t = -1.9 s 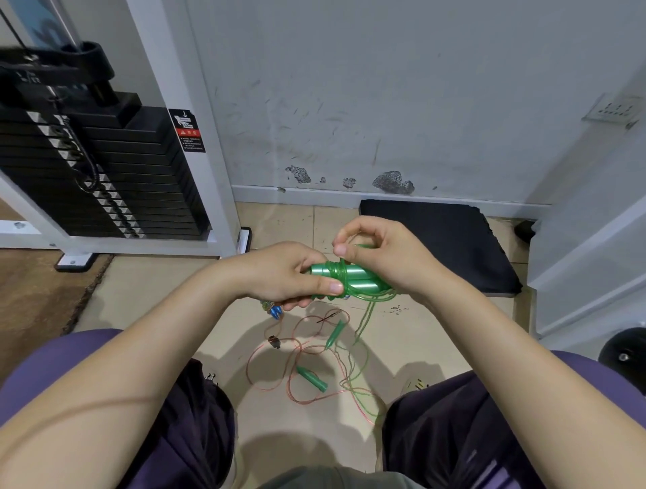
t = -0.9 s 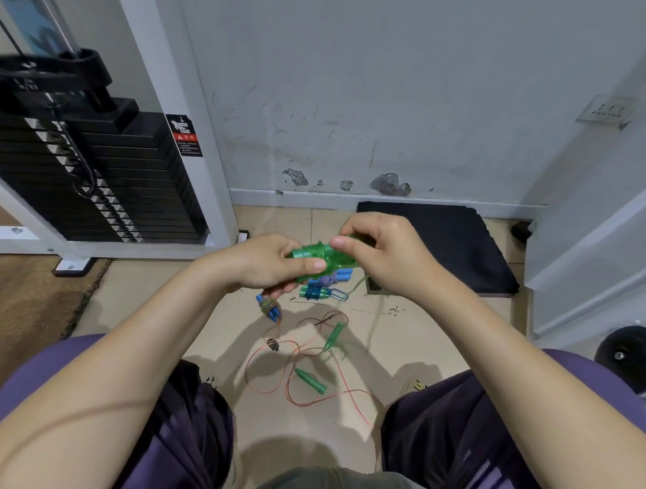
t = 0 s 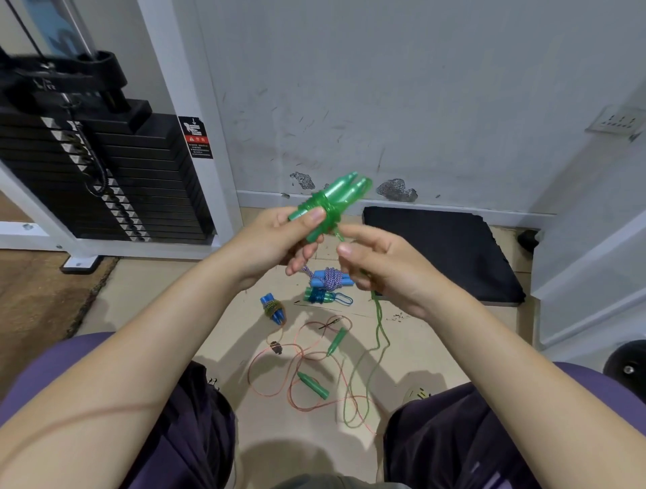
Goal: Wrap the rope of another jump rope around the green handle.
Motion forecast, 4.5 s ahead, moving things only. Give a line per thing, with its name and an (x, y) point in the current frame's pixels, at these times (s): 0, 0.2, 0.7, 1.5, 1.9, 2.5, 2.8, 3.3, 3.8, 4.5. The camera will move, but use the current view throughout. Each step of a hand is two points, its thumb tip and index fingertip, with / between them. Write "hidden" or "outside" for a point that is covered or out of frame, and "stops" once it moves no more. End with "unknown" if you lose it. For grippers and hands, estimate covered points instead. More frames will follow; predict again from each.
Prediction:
green jump rope with green handles: (329, 204) (307, 200) (348, 279) (346, 232) (306, 194) (349, 267) (350, 260) (333, 216) (328, 256) (345, 270)
left hand: (324, 211)/(318, 238) (306, 205)/(298, 230) (346, 286)/(319, 295) (339, 238)/(327, 259) (306, 200)/(301, 226) (347, 276)/(324, 284) (346, 267)/(325, 276) (331, 226)/(320, 244) (335, 265)/(310, 275) (351, 275)/(345, 284)
right hand: (337, 249)/(326, 233) (326, 254)/(328, 271) (343, 259)/(357, 252) (352, 240)/(349, 224) (345, 240)/(352, 261) (348, 231)/(356, 245) (348, 230)/(362, 233) (343, 230)/(341, 232) (334, 251)/(351, 265) (337, 245)/(347, 260)

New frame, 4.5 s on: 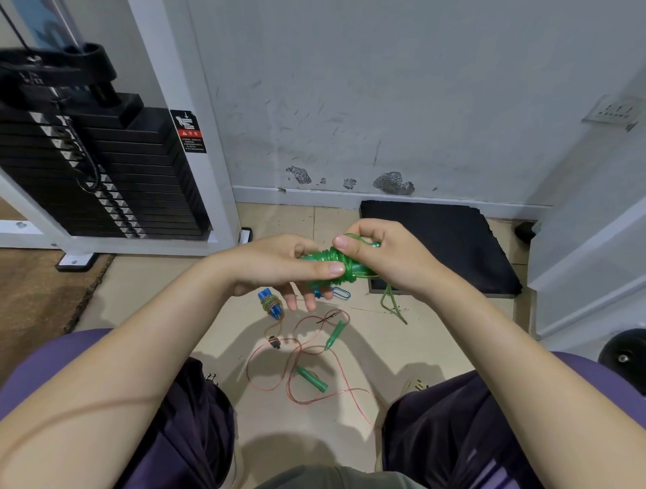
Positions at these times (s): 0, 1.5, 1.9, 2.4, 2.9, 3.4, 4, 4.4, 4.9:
green jump rope with green handles: (340, 263) (315, 230) (335, 269) (336, 274) (319, 250) (312, 240) (333, 270) stops
left hand: (346, 268)/(340, 277) (321, 219)/(318, 221) (343, 261)/(349, 263) (350, 292)/(353, 274) (332, 235)/(333, 245) (318, 220)/(320, 230) (337, 257)/(340, 262) stops
right hand: (331, 238)/(342, 253) (337, 239)/(341, 255) (337, 239)/(344, 248) (328, 255)/(351, 244) (357, 229)/(358, 234) (358, 239)/(352, 258) (350, 232)/(367, 248) (352, 238)/(359, 251) (348, 242)/(365, 249)

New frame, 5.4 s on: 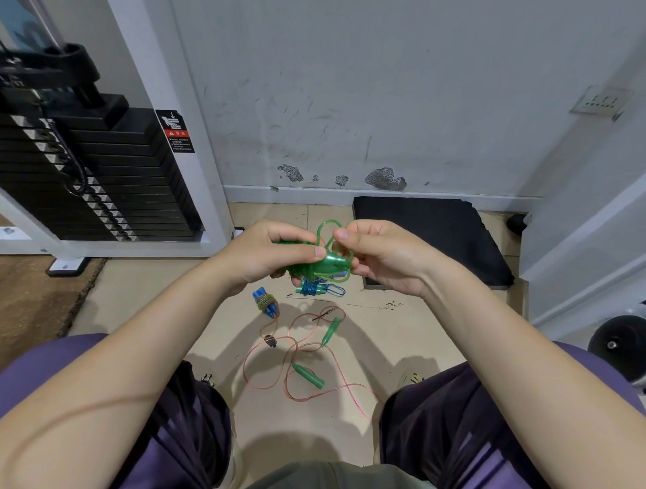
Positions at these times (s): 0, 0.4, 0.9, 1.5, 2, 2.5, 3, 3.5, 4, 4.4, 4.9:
green jump rope with green handles: (321, 265) (315, 256) (318, 266) (319, 251) (313, 241) (311, 239) (312, 241) (295, 241) (305, 256) (306, 270) (297, 248)
left hand: (326, 256)/(328, 255) (321, 240)/(327, 249) (329, 252)/(331, 257) (320, 241)/(321, 235) (313, 225)/(317, 225) (316, 229)/(312, 226) (320, 234)/(307, 240) (301, 223)/(292, 231) (310, 246)/(316, 249) (327, 246)/(315, 270) (317, 233)/(307, 244)
right hand: (333, 237)/(345, 247) (351, 244)/(337, 234) (342, 255)/(339, 244) (336, 241)/(333, 248) (332, 237)/(325, 229) (333, 234)/(340, 236) (337, 233)/(340, 236) (358, 230)/(354, 217) (356, 221)/(353, 222) (370, 201)/(382, 215) (353, 202)/(363, 208)

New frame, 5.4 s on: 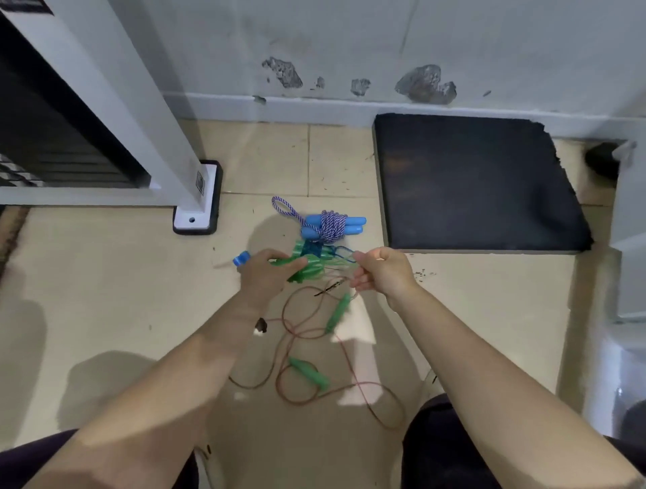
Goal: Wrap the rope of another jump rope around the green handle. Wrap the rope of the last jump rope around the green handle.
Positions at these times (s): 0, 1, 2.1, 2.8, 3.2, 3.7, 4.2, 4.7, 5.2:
green jump rope with green handles: (303, 268) (294, 228) stops
red jump rope with green handles: (308, 348) (305, 343) hidden hidden hidden hidden outside hidden hidden
left hand: (308, 255)/(290, 258) (297, 332)/(287, 330) unknown
right hand: (353, 254)/(364, 263) (335, 308)/(349, 309) unknown

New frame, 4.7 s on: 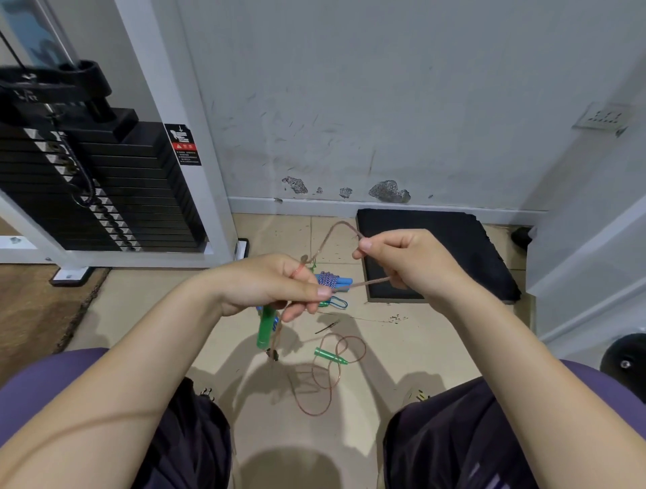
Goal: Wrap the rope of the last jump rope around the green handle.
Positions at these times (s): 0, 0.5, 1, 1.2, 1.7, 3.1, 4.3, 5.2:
red jump rope with green handles: (308, 323) (313, 337) (300, 340) (317, 339) (307, 332) (302, 336) (313, 336) (316, 330)
left hand: (335, 292)/(314, 312) (335, 271)/(327, 301) (330, 274)/(322, 300) (321, 265)/(311, 293) (324, 263)/(319, 286) (330, 267)/(328, 288) (321, 260)/(317, 284) (308, 254)/(308, 270)
right hand: (360, 241)/(357, 256) (323, 289)/(327, 276) (328, 293)/(334, 268) (330, 282)/(342, 277) (330, 280)/(335, 255) (327, 283)/(334, 265) (332, 272)/(338, 262) (364, 257)/(366, 256)

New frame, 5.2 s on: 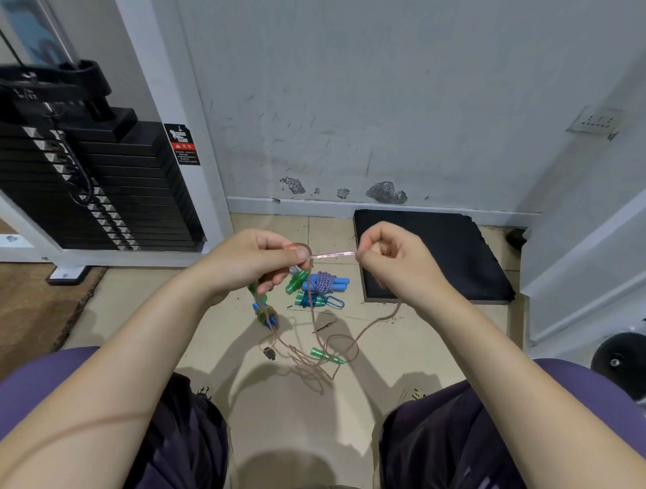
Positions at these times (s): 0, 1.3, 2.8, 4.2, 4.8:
red jump rope with green handles: (313, 328) (311, 335) (298, 321) (292, 292) (299, 293)
left hand: (306, 252)/(306, 269) (318, 266)/(317, 277) (290, 257)/(288, 278) (311, 292)/(304, 294) (327, 294)/(323, 298)
right hand: (361, 257)/(362, 255) (336, 277)/(340, 260) (371, 239)/(377, 243) (362, 242)/(362, 252) (338, 267)/(340, 270)

